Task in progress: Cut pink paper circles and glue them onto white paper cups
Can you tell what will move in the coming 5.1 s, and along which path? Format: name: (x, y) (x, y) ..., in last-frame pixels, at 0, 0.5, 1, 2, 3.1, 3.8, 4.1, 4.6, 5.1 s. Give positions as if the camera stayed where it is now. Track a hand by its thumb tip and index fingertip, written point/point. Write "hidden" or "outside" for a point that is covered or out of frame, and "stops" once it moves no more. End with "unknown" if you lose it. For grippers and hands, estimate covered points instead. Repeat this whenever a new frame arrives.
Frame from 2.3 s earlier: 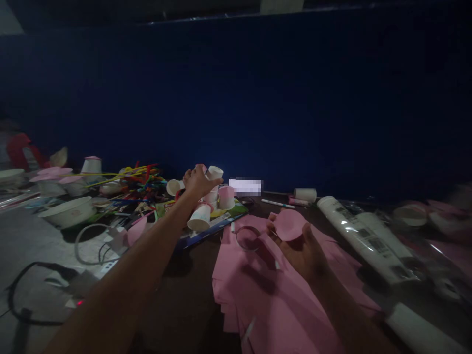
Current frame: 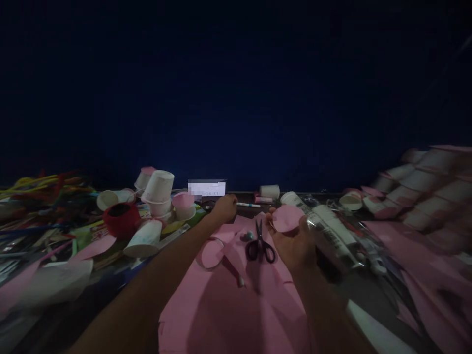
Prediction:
pink paper circle: (288, 218) (290, 219) (256, 238) (261, 238) (256, 238) (253, 239) (257, 240) (246, 240) (170, 264)
pink paper circle: (95, 247) (95, 247) (95, 247) (95, 247) (183, 247) (201, 256) (198, 251) hidden hidden
white paper cup with pink base: (145, 238) (145, 238) (145, 238) hidden (121, 280) stops
left hand: (236, 203)/(238, 203) (215, 181)/(215, 177) (197, 241)/(200, 238) unknown
right hand: (306, 212)/(291, 205) (308, 213)/(291, 207) (262, 235)/(255, 220) (265, 234)/(257, 228) (262, 235)/(255, 227) (253, 239)/(250, 226) (271, 227)/(253, 226) (247, 236)/(244, 227) (177, 268)/(176, 236)

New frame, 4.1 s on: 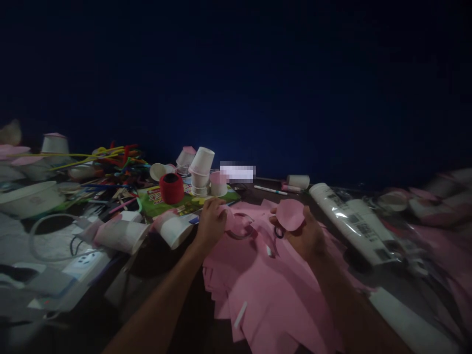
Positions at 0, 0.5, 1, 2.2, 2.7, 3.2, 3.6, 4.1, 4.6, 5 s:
pink paper circle: (291, 214) (281, 213) (218, 221) (222, 222) stops
small teal glue bottle: (275, 218) (275, 218) (275, 218) (275, 218) (275, 218) (275, 218) (275, 218) (273, 212) (204, 153) (201, 147)
white marker pen: (270, 190) (270, 190) (270, 190) (270, 190) (270, 190) (264, 196) (269, 199) stops
left hand: (224, 211)/(227, 204) (219, 207)/(220, 199) (187, 196)/(192, 190) (218, 206)/(223, 203) (217, 207)/(221, 201) (214, 208)/(219, 202) (214, 208)/(219, 201) (211, 209)/(216, 203) stops
right hand: (304, 206)/(285, 203) (280, 210)/(275, 205) (215, 229)/(214, 204) unknown

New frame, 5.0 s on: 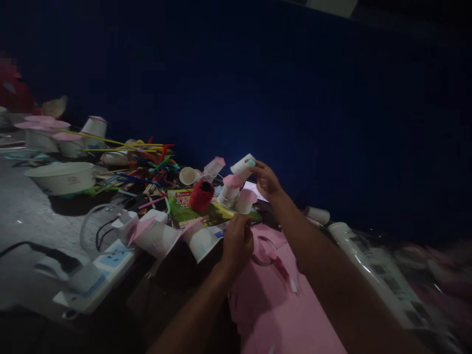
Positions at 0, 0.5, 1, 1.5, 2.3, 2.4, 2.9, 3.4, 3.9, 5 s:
white paper cup: (243, 167) (300, 247) (296, 273) (296, 281) (299, 281) (300, 281) (300, 281) (300, 282) (304, 285) (302, 285)
small teal glue bottle: (250, 163) (312, 266) (352, 264) (325, 267) (310, 266) (310, 266) (309, 262) (323, 261) (308, 268) (309, 276)
left hand: (247, 227)/(254, 224) (293, 270)/(285, 230) (306, 303)/(306, 266) (302, 307)/(307, 277) (305, 309)/(313, 278) (304, 308)/(313, 278) (304, 309)/(312, 281) (306, 309)/(305, 280) (309, 309)/(315, 280) (311, 306)/(321, 284)
right hand: (249, 166)/(247, 162) (309, 274)/(301, 256) (345, 271)/(340, 257) (323, 275)/(318, 259) (307, 268)/(302, 265) (307, 267)/(303, 266) (304, 260)/(305, 267) (320, 260)/(318, 257) (310, 275)/(302, 259) (310, 280)/(301, 269)

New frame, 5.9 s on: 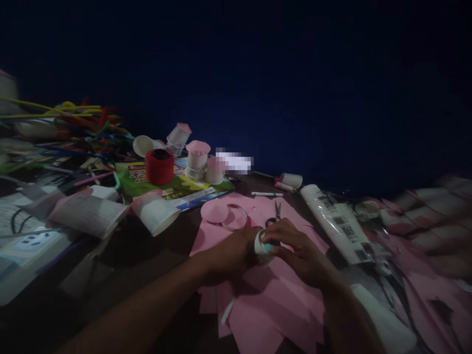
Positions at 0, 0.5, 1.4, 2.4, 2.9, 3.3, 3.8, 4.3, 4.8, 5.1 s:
small teal glue bottle: (267, 247) (266, 246) (263, 233) (285, 216) (284, 225) (277, 234) (303, 218) (282, 233) (281, 236) (301, 237)
right hand: (272, 246)/(263, 243) (271, 245)/(261, 242) (266, 234)/(259, 230) (289, 217)/(286, 209) (287, 222)/(282, 218) (278, 235)/(273, 230) (312, 212)/(302, 213) (280, 233)/(279, 235) (280, 236)/(278, 235) (303, 234)/(296, 233)

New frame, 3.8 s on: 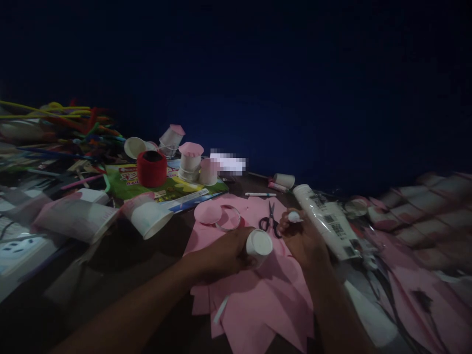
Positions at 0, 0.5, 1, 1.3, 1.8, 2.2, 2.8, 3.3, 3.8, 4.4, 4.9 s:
pink paper circle: (207, 213) (207, 213) (207, 213) (207, 213) (207, 213) (207, 213) (207, 213) (205, 216) (210, 212) (246, 183) (260, 236)
small teal glue bottle: (294, 217) (273, 233) (273, 235) (292, 236) (286, 211) (266, 190) (250, 185) stops
left hand: (254, 264)/(265, 250) (252, 265)/(263, 251) (254, 264)/(263, 249) (252, 265)/(262, 249) (250, 264)/(265, 249) (250, 268)/(260, 257) (257, 272)/(260, 257) (258, 278)/(259, 262) (257, 275)/(259, 258) (257, 269)/(258, 248) (257, 264)/(253, 240)
right hand: (303, 212)/(293, 213) (272, 233)/(272, 235) (272, 236)/(271, 235) (294, 233)/(288, 232) (289, 217)/(290, 208) (265, 194)/(266, 189) (254, 187)/(254, 183) (205, 223)/(194, 204) (214, 213)/(208, 197) (247, 184)/(241, 178) (268, 240)/(261, 223)

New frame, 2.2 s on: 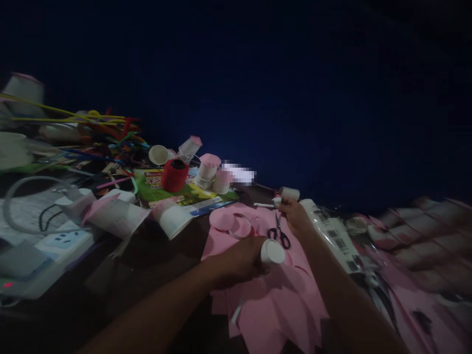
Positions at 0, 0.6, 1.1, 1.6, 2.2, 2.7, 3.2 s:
pink paper circle: (222, 219) (222, 219) (220, 221) (224, 219) (260, 194) (272, 244) (272, 249)
small teal glue bottle: (277, 202) (260, 196) stops
left hand: (266, 272)/(275, 262) (272, 276)/(273, 263) (273, 282)/(273, 267) (272, 279)/(273, 264) (272, 273)/(272, 255) (270, 270)/(266, 248) (270, 270)/(267, 247)
right hand: (276, 205)/(275, 200) (262, 197)/(262, 194) (222, 228)/(212, 209) (230, 220)/(224, 204) (263, 195)/(256, 189) (281, 247)/(275, 231) (281, 255)/(275, 235)

